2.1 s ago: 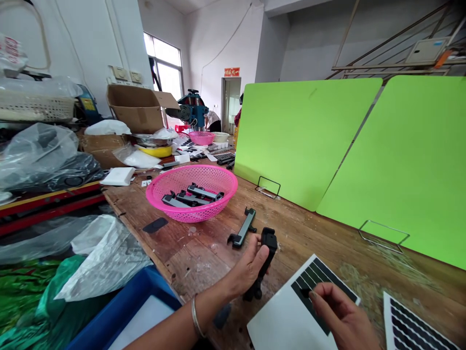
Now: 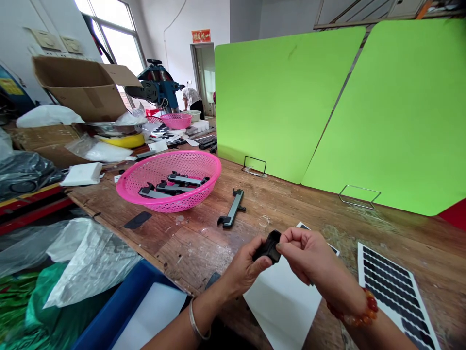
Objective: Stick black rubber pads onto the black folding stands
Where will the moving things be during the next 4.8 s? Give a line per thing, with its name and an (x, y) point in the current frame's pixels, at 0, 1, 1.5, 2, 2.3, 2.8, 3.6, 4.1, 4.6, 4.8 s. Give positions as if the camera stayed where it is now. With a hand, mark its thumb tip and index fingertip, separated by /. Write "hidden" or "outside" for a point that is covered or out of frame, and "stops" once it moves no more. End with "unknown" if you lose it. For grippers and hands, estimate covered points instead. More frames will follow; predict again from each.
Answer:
black folding stand: (268, 249) (265, 248) (264, 249) (257, 243) (246, 253) (250, 264) (252, 267) (251, 267) (251, 238) (257, 249)
white sheet of black rectangular pads: (288, 292) (288, 292) (288, 292) (288, 292) (288, 292) (309, 282) (299, 288) stops
small black rubber pad: hidden hidden hidden hidden hidden (313, 277) (308, 277) (309, 271) (302, 262) (300, 249)
left hand: (270, 259)/(273, 254) (272, 251)/(270, 254) (268, 253)/(267, 252) (266, 246)/(263, 251) (278, 283)/(272, 269) (301, 295)/(300, 273) (308, 307)/(307, 280) (236, 251)/(243, 230) (244, 242)/(238, 224) (266, 247)/(263, 228)
right hand: (279, 248)/(285, 253) (272, 252)/(276, 259) (280, 269)/(267, 253) (297, 269)/(292, 250) (319, 259)/(315, 253) (318, 277)/(316, 282) (314, 280)/(316, 287) (312, 270)/(313, 272) (307, 261)/(306, 263) (307, 250)/(307, 253)

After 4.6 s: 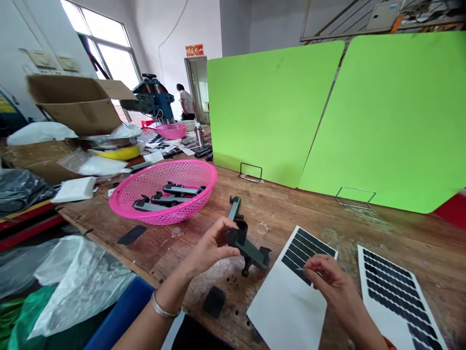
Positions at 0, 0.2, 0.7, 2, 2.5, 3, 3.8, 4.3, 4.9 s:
black folding stand: (248, 248) (254, 260) (279, 264) (281, 267) (281, 267) (248, 238) (174, 197) stops
black folding stand: (234, 209) (234, 209) (234, 209) (234, 209) (234, 209) (234, 209) (234, 209) (234, 209) (234, 219)
white sheet of black rectangular pads: (293, 290) (293, 290) (293, 290) (293, 290) (293, 290) (293, 290) (293, 290) (310, 298) (296, 300)
small black rubber pad: (302, 270) (299, 257) (291, 258) (289, 261) hidden hidden hidden hidden hidden
small black rubber pad: hidden hidden hidden hidden hidden hidden (313, 278) (312, 278) (319, 292)
left hand: (241, 254)/(234, 235) (263, 258)/(260, 237) (286, 272)/(288, 250) (288, 276)/(291, 255) (290, 278)/(292, 257) (249, 225)/(247, 233) (249, 227)/(250, 223) (312, 309)/(310, 278) (258, 214)/(252, 206)
right hand: (307, 269)/(306, 271) (305, 258)/(305, 261) (295, 262)/(297, 264) (295, 263)/(289, 267) (303, 290)/(283, 264) (327, 278)/(317, 268) (324, 281)/(321, 287) (321, 280)/(319, 282) (323, 293)/(330, 302)

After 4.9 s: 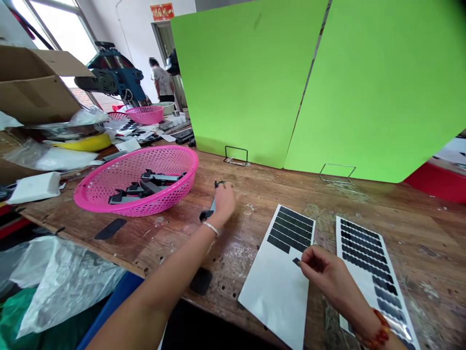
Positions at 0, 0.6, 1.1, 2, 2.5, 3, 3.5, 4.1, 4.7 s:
black folding stand: (213, 204) (219, 205) (225, 232) (225, 239) (223, 240) (215, 241) (211, 254) (233, 256) hidden
small black rubber pad: (297, 262) (280, 250) (256, 232) (250, 232) (250, 232) hidden hidden hidden hidden
left hand: (242, 197)/(236, 189) (224, 193)/(228, 193) (242, 237)/(250, 231) (245, 243)/(254, 236) (246, 242)/(254, 235) (250, 238)/(252, 240) (268, 282)/(270, 255) (216, 218)/(229, 220) unknown
right hand: (301, 262)/(307, 269) (284, 250)/(289, 257) (259, 226)/(267, 234) (253, 231)/(258, 234) (253, 230)/(257, 238) (271, 258)/(249, 234) (254, 247)/(256, 251) (266, 264)/(256, 264) (292, 250)/(289, 249)

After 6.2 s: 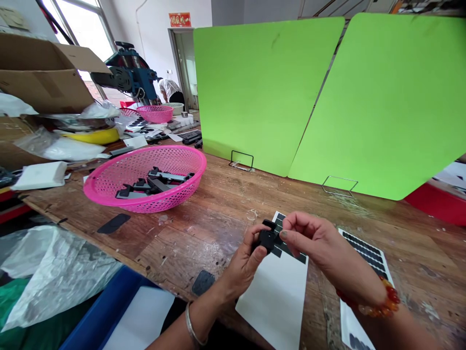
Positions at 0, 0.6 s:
right hand: (280, 234)/(286, 242) (272, 239)/(280, 244)

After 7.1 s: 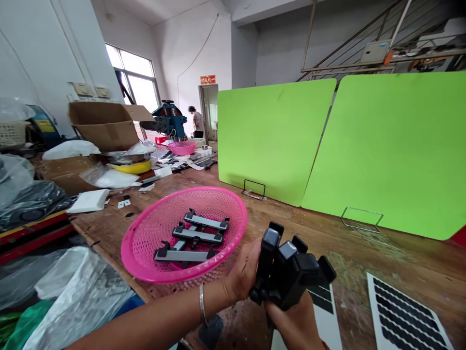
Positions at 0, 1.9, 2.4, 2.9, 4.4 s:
black folding stand: (206, 222) (198, 200) (285, 249) (279, 265) hidden
black folding stand: (198, 235) (198, 235) (198, 235) (198, 235) (289, 234)
bunch of black folding stands: (288, 269) (278, 284) (273, 277) (278, 283) (275, 276)
left hand: (262, 241)/(273, 262) (259, 244)/(278, 249) (257, 241)/(282, 245) (258, 246)/(282, 254) (257, 243)/(279, 244)
right hand: (267, 293)/(269, 288) (216, 197)/(212, 205) (290, 245)/(290, 252) (287, 252)/(292, 267) (284, 223)/(283, 229)

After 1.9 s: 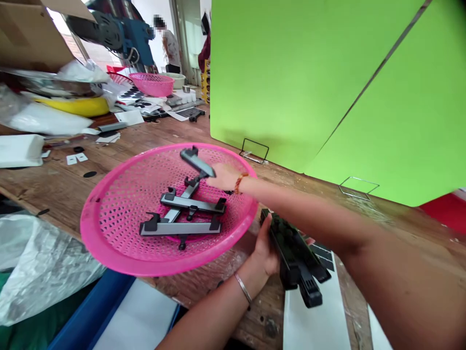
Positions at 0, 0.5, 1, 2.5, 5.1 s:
black folding stand: (198, 162) (361, 249) (333, 259) hidden hidden
black folding stand: (193, 203) (193, 203) (193, 203) (325, 214) hidden
black folding stand: (180, 228) (180, 228) (180, 228) (180, 228) (335, 230)
bunch of black folding stands: (295, 258) (290, 251) (294, 257) (289, 248) (286, 245)
left hand: (271, 216)/(295, 222) (270, 214)/(299, 219) (270, 218)/(300, 228) (268, 215)/(294, 217) (258, 214)/(288, 219)
right hand: (218, 159)/(211, 169) (322, 224)/(315, 229) (312, 229)/(310, 241) (326, 201)/(318, 207) (331, 216)/(324, 212)

